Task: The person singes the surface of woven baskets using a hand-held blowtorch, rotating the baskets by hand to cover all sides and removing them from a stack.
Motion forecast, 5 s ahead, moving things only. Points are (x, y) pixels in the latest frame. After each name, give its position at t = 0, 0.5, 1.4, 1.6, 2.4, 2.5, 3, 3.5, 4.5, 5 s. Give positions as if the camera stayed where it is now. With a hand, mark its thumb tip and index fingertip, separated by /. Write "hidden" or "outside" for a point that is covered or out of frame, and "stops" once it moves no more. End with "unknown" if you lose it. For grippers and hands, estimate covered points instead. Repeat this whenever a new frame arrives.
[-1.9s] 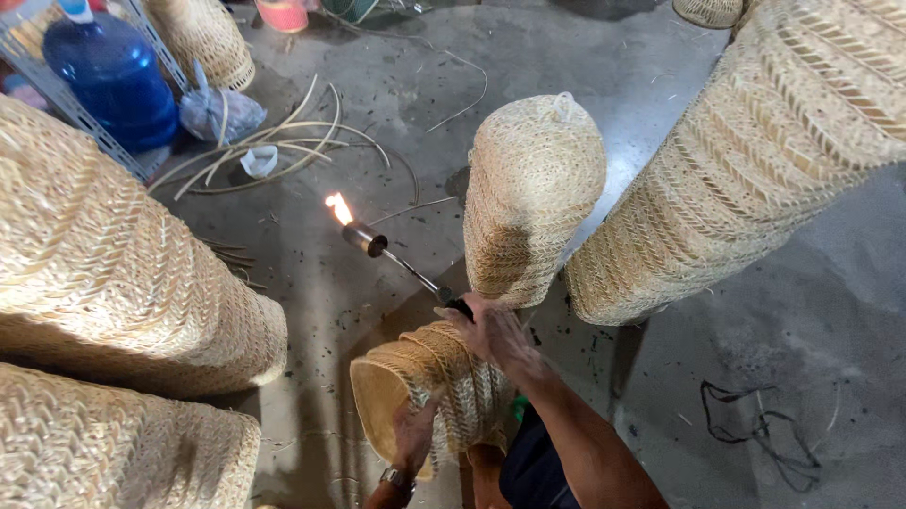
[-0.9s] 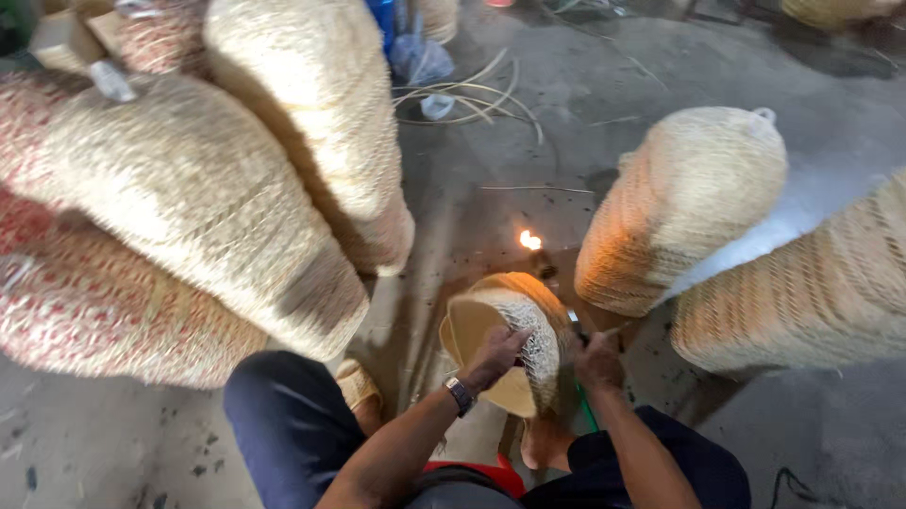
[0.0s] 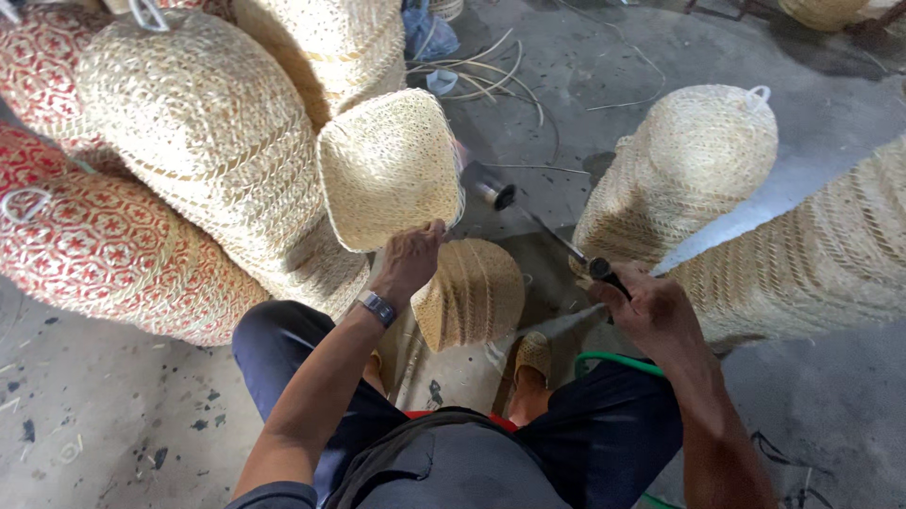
hand-held gas blowtorch: (545, 229) (570, 198) (561, 148) (524, 127) (565, 149) (579, 165) (548, 164) (533, 174) (455, 252) (443, 249)
square woven straw basket with loop: (391, 170) (408, 153) (451, 160) (456, 164) (446, 157) (439, 154) (434, 204) (463, 252) (431, 219) (423, 197)
left hand: (432, 238)/(435, 232) (443, 248)/(443, 241) (457, 260)/(453, 249) (461, 260)/(457, 250) (454, 255)/(449, 245) (452, 254)/(448, 244) (491, 279)/(489, 273) (523, 308)/(513, 292) (390, 278)/(390, 272) (392, 263)/(389, 244)
right hand: (595, 286)/(604, 270) (613, 261)/(634, 267) (608, 209)/(630, 217) (583, 198)/(605, 195) (606, 212)/(627, 217) (619, 228)/(632, 230) (528, 244)/(549, 262) (550, 256)/(549, 256) (506, 289)/(509, 284) (485, 289)/(495, 277)

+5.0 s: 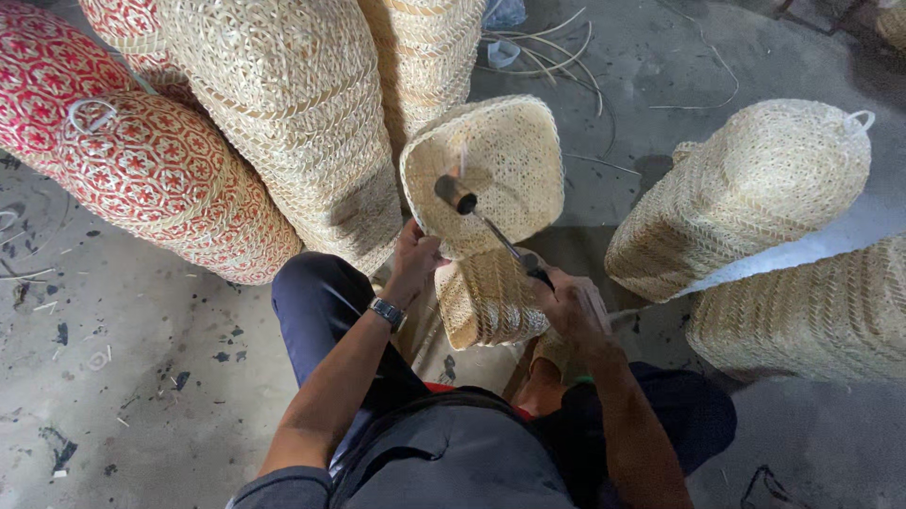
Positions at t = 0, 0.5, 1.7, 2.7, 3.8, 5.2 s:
hand-held gas blowtorch: (497, 232) (528, 221) (599, 206) (628, 231) (602, 205) (573, 205)
square woven straw basket with loop: (483, 175) (469, 141) (464, 114) (492, 126) (520, 179) (530, 205)
left hand: (439, 237)/(439, 217) (445, 219)/(436, 201) (455, 207)/(445, 191) (439, 181)/(444, 178) (455, 194)/(448, 204) (464, 190)/(460, 193)
right hand: (533, 280)/(544, 270) (556, 277)/(571, 279) (612, 281)/(620, 281) (644, 304)/(647, 304) (616, 270)/(630, 277) (599, 270)/(612, 264)

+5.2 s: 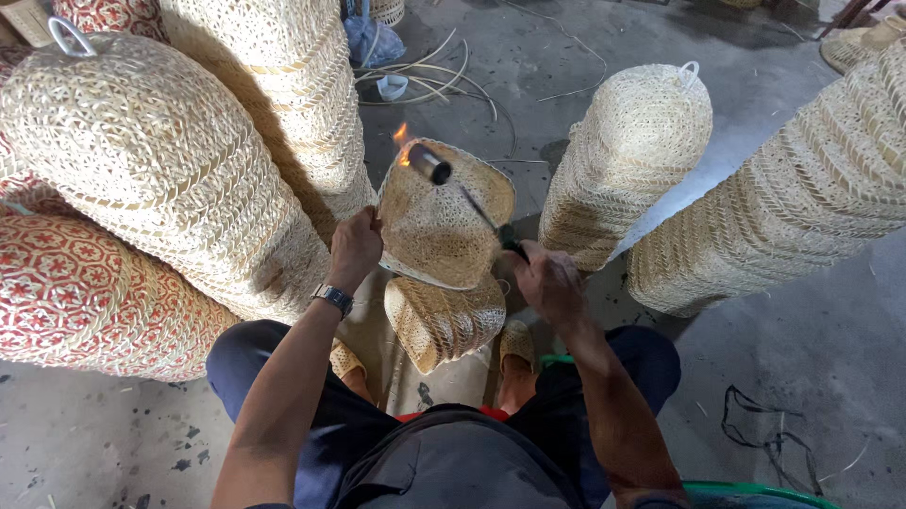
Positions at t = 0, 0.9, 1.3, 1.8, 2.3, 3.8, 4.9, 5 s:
hand-held gas blowtorch: (474, 205) (512, 195) (480, 214) (553, 193) (509, 197) (514, 188) (505, 224) (517, 197)
square woven straw basket with loop: (443, 215) (453, 300) (444, 303) (403, 265) (349, 187) (293, 167) (316, 120) (316, 119)
left hand: (377, 217)/(375, 221) (376, 279)/(380, 265) (426, 303)/(406, 280) (396, 264)/(389, 270) (293, 188)/(301, 212) (199, 197)/(233, 168) (247, 180)/(270, 155) (250, 177)/(272, 159)
right hand: (512, 257)/(524, 249) (520, 258)/(545, 258) (505, 273)/(521, 278) (572, 250)/(575, 272) (572, 237)/(587, 261) (585, 235)/(588, 254) (561, 269)/(560, 272) (572, 255)/(576, 272)

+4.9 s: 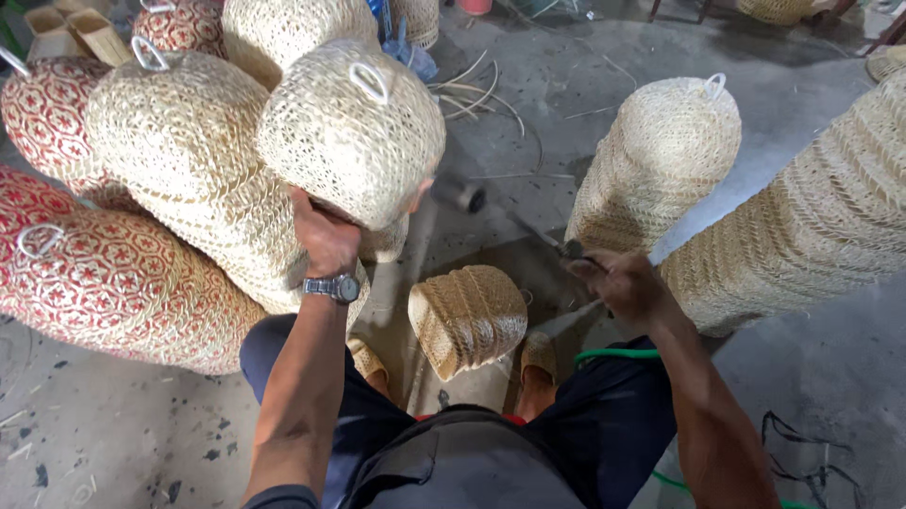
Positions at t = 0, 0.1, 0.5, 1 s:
hand-held gas blowtorch: (524, 225) (535, 199) (557, 190) (554, 190)
square woven straw basket with loop: (351, 134) (351, 134) (358, 129) (375, 139)
left hand: (290, 188)/(310, 166) (293, 185)/(311, 170) (279, 159)/(290, 178) (302, 158)/(320, 179)
right hand: (578, 266)/(578, 270) (589, 253)/(594, 271) (613, 241)/(612, 254) (613, 234)/(618, 248)

